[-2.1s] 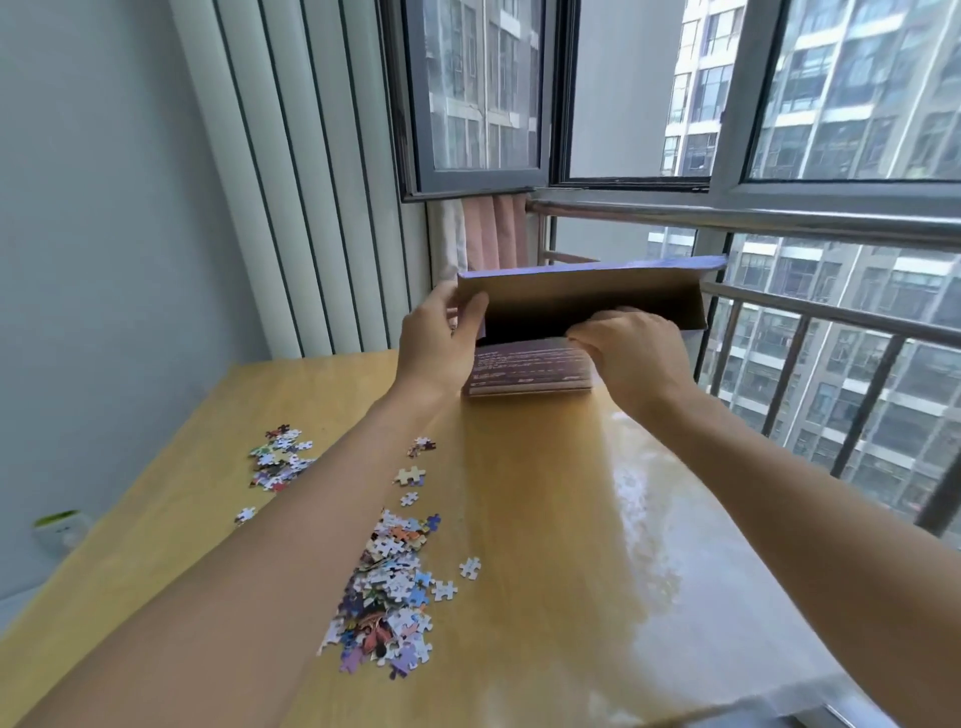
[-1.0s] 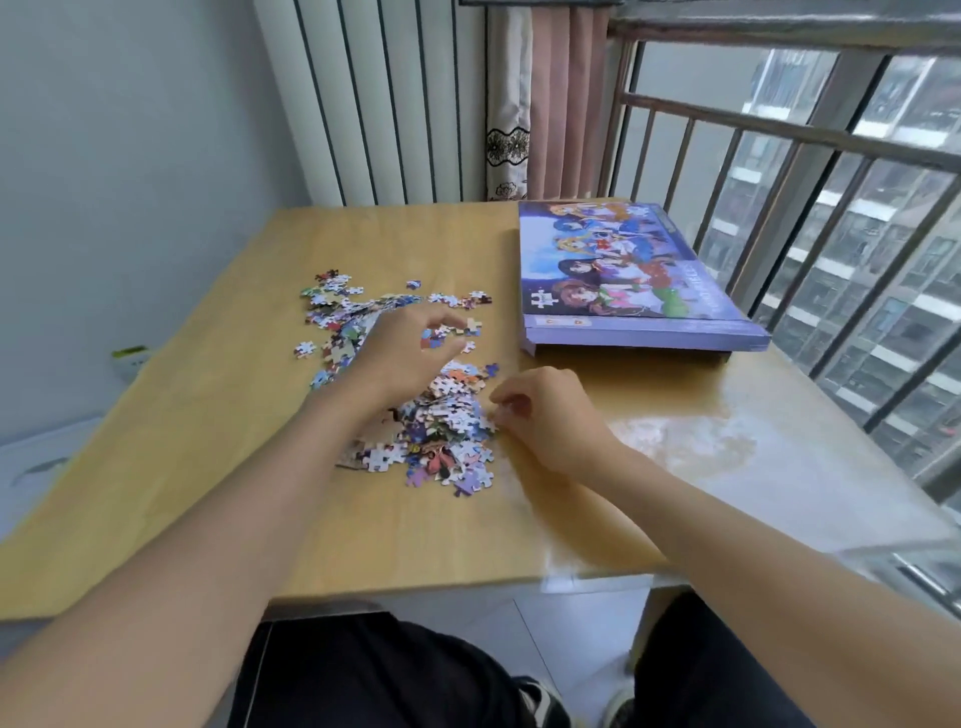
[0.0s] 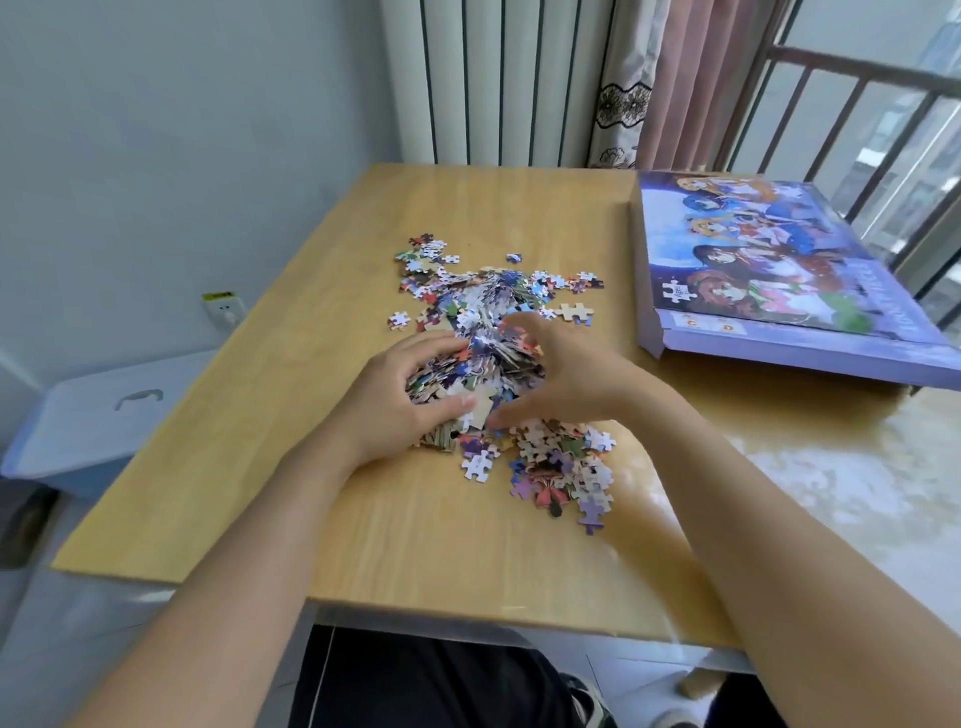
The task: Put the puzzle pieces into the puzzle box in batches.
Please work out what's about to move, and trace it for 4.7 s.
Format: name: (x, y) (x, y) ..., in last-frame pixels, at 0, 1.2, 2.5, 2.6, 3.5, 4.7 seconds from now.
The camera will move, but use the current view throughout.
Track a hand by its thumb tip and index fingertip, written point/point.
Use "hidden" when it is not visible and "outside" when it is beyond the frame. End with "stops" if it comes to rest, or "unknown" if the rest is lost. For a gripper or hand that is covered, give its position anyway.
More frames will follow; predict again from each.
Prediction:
purple puzzle box: (769, 267) (769, 267) (782, 268) (799, 255) (890, 239) (905, 136)
pile of puzzle pieces: (488, 368) (510, 378) (814, 428) stops
handful of puzzle pieces: (506, 357) (540, 333) (776, 437) (798, 408) (804, 283) hidden
left hand: (472, 401)/(470, 342) (487, 374)/(475, 321) (676, 298)/(688, 302) (699, 267)/(696, 279) (800, 187)/(792, 205) (816, 6)/(806, 56)
right hand: (484, 420)/(504, 315) (525, 346)/(540, 314) (764, 430)/(753, 429) (788, 396)/(772, 405) (852, 263)/(838, 244) (953, 167)/(921, 187)

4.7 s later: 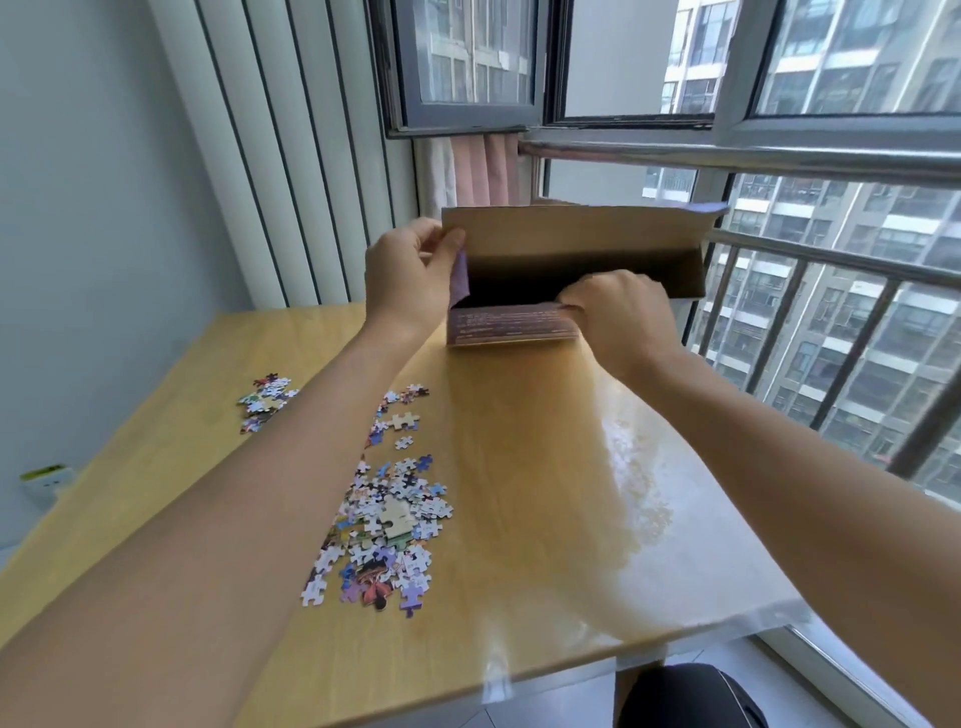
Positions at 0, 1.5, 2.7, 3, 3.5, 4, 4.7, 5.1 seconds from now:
purple puzzle box: (568, 273) (539, 359) stops
pile of puzzle pieces: (375, 503) (265, 509) (275, 490) (269, 493) (277, 492) (277, 496) (294, 494) (304, 496)
handful of puzzle pieces: hidden hidden hidden hidden hidden hidden (361, 471) (369, 441)
left hand: (455, 227)/(461, 251) (302, 481)/(290, 453) (324, 501)/(316, 431) (314, 502)/(303, 431) (315, 493)/(300, 433) (297, 461)/(298, 427) (296, 485)/(302, 434) (291, 476)/(294, 432)
right hand: (575, 297)/(566, 308) (321, 470)/(363, 433) (377, 561)/(346, 480) (328, 522)/(329, 450) (321, 544)/(348, 475) (312, 521)/(346, 472) (359, 475)/(380, 473) (359, 469)/(400, 460)

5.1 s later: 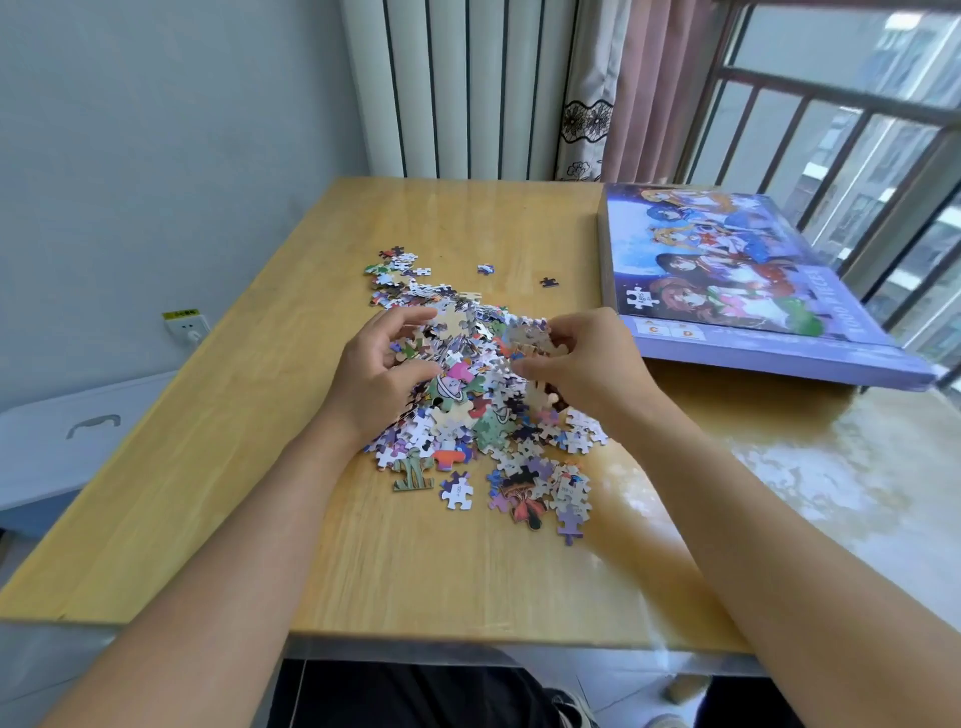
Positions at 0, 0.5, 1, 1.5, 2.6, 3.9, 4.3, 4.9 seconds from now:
purple puzzle box: (727, 276) (727, 276) (737, 261) (815, 236) (775, 264) (715, 284) stops
pile of puzzle pieces: (468, 390) (531, 393) (531, 393) (531, 393) (531, 393) (460, 395) (462, 398) (466, 402)
handful of puzzle pieces: (529, 339) (618, 341) (771, 382) (780, 256) hidden hidden hidden hidden
left hand: (437, 363)/(441, 313) (485, 348)/(488, 289) (673, 277)/(657, 289) (750, 198)/(722, 220) (661, 236)/(651, 266) (370, 290)/(377, 275) (356, 292)/(378, 283) (378, 288)/(380, 274)
right hand: (511, 369)/(564, 369) (588, 368)/(608, 363) (749, 384)/(733, 379) (774, 248)/(767, 231) (691, 296)/(671, 275) (421, 277)/(437, 293) (385, 233)/(403, 236) (389, 314)/(404, 317)

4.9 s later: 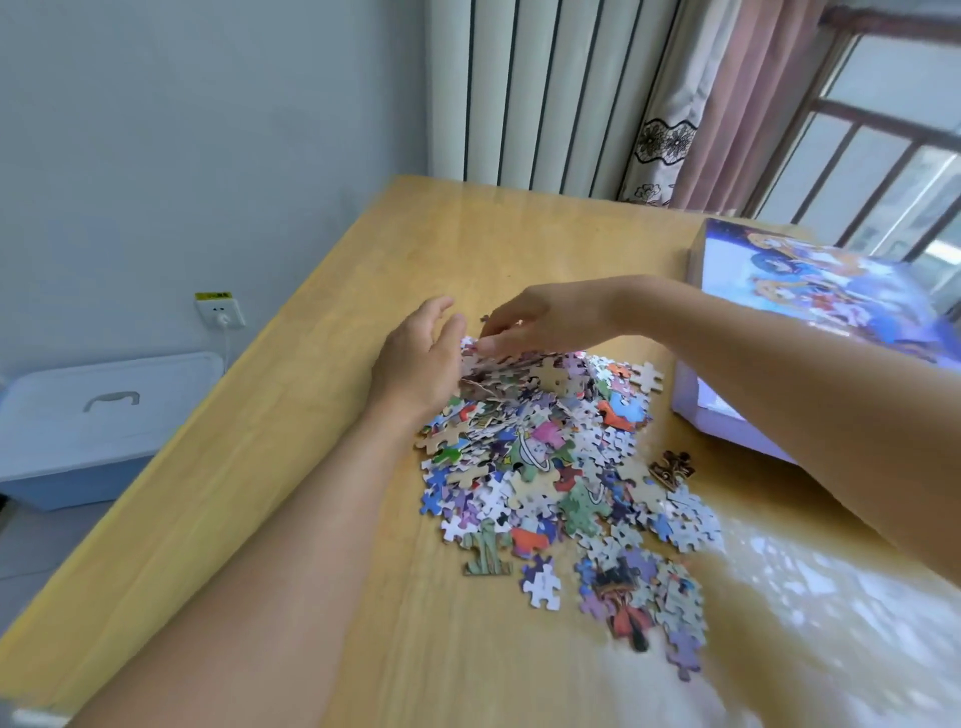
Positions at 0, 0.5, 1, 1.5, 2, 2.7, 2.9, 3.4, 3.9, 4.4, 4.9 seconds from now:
purple puzzle box: (811, 308) (811, 308) (811, 308) (811, 308) (811, 308) (811, 308) (811, 308) (811, 308) outside outside outside
handful of puzzle pieces: hidden (544, 383) (534, 374) (530, 381) (562, 344) (629, 383) (629, 427) (714, 497) (844, 506) outside (957, 354)
left hand: (455, 311)/(454, 293) (481, 328)/(509, 340) (489, 337)/(511, 354) (485, 333)/(507, 352) (468, 320)/(496, 335) (515, 355)/(523, 355) (580, 373)/(578, 367) (656, 406)/(691, 365) (776, 362)/(770, 374) outside/(913, 321) outside/(941, 278)
right hand: (471, 347)/(477, 347) (545, 455)/(517, 347) (545, 419)/(513, 363) (540, 393)/(535, 362) (568, 354)/(569, 342) (629, 370)/(627, 369) (642, 411)/(632, 407) (727, 484)/(715, 475) (868, 497)/(829, 485) outside outside

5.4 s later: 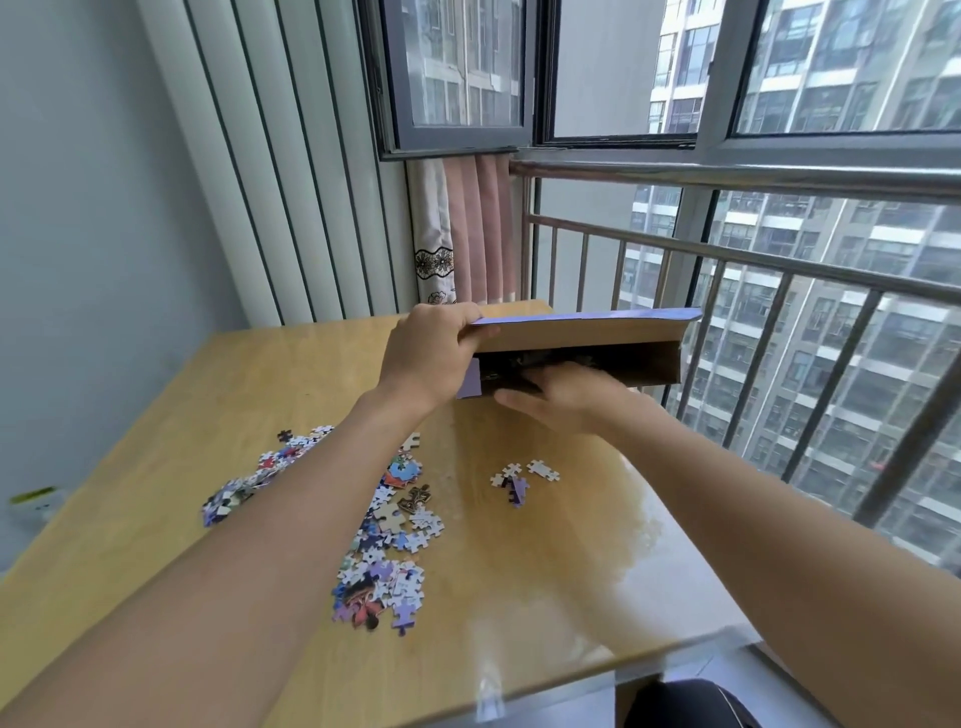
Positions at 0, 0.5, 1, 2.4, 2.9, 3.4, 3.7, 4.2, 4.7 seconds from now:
purple puzzle box: (571, 339) (546, 365) (522, 375) stops
pile of puzzle pieces: (360, 522) (360, 522) (343, 524) (348, 532) (336, 538) (336, 534) (338, 536) (330, 541) (329, 535)
handful of puzzle pieces: hidden hidden hidden hidden hidden (315, 459) (318, 473) (323, 438) (346, 464)
left hand: (492, 321)/(480, 339) (483, 368)/(476, 372) (409, 427)/(417, 406) (281, 457)/(294, 432) (224, 438)/(279, 412) (285, 462)/(297, 443) (285, 475)/(293, 436) (266, 460)/(274, 439) (290, 476)/(297, 461)
right hand: (498, 391)/(512, 383) (501, 515)/(537, 466) (362, 539)/(388, 480) (281, 464)/(333, 467) (258, 461)/(306, 459) (306, 463)/(326, 451) (286, 505)/(317, 458) (313, 464)/(330, 413) (325, 485)/(342, 440)

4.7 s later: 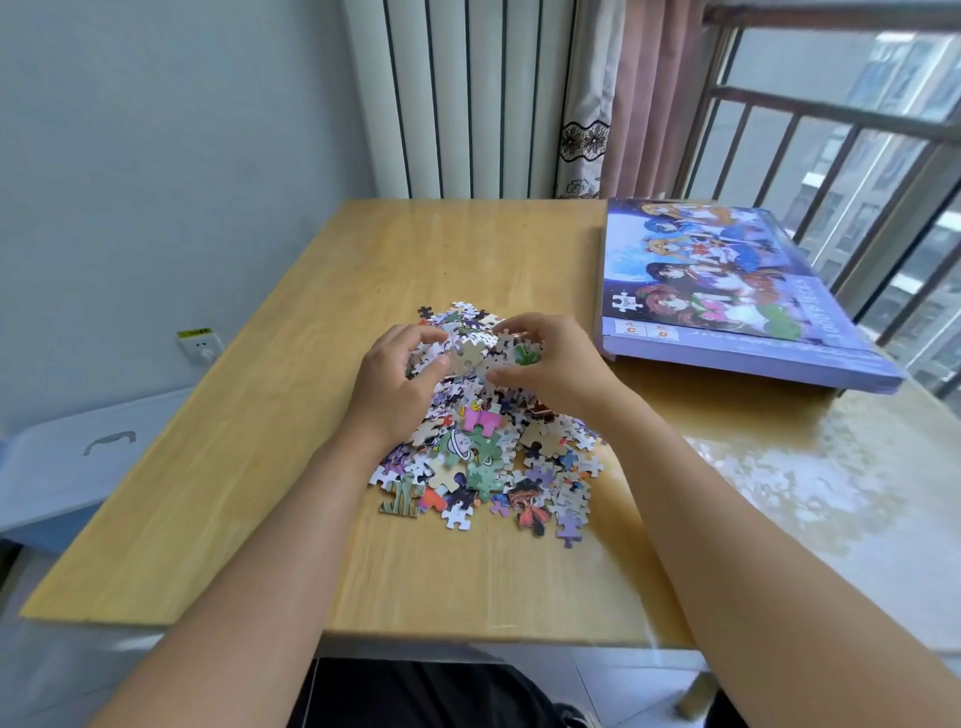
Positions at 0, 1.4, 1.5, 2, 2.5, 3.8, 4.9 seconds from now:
purple puzzle box: (712, 285) (740, 285) (760, 275) (790, 265) (806, 255) (787, 268) (703, 312)
pile of puzzle pieces: (480, 423) (537, 429) (537, 429) (537, 429) (537, 429) (537, 429) (468, 425)
handful of puzzle pieces: (503, 353) (723, 404) (743, 371) (740, 310) (733, 292) hidden hidden
left hand: (444, 355)/(450, 339) (636, 282)/(640, 290) (674, 266)/(655, 281) (685, 238)/(672, 262) (696, 214)/(683, 232) (663, 267)/(649, 280) (486, 476)/(424, 374)
right hand: (482, 372)/(498, 326) (703, 401)/(688, 395) (725, 360)/(710, 359) (739, 293)/(733, 280) (773, 344)/(751, 317) (666, 383)/(680, 373) (438, 428)/(502, 412)

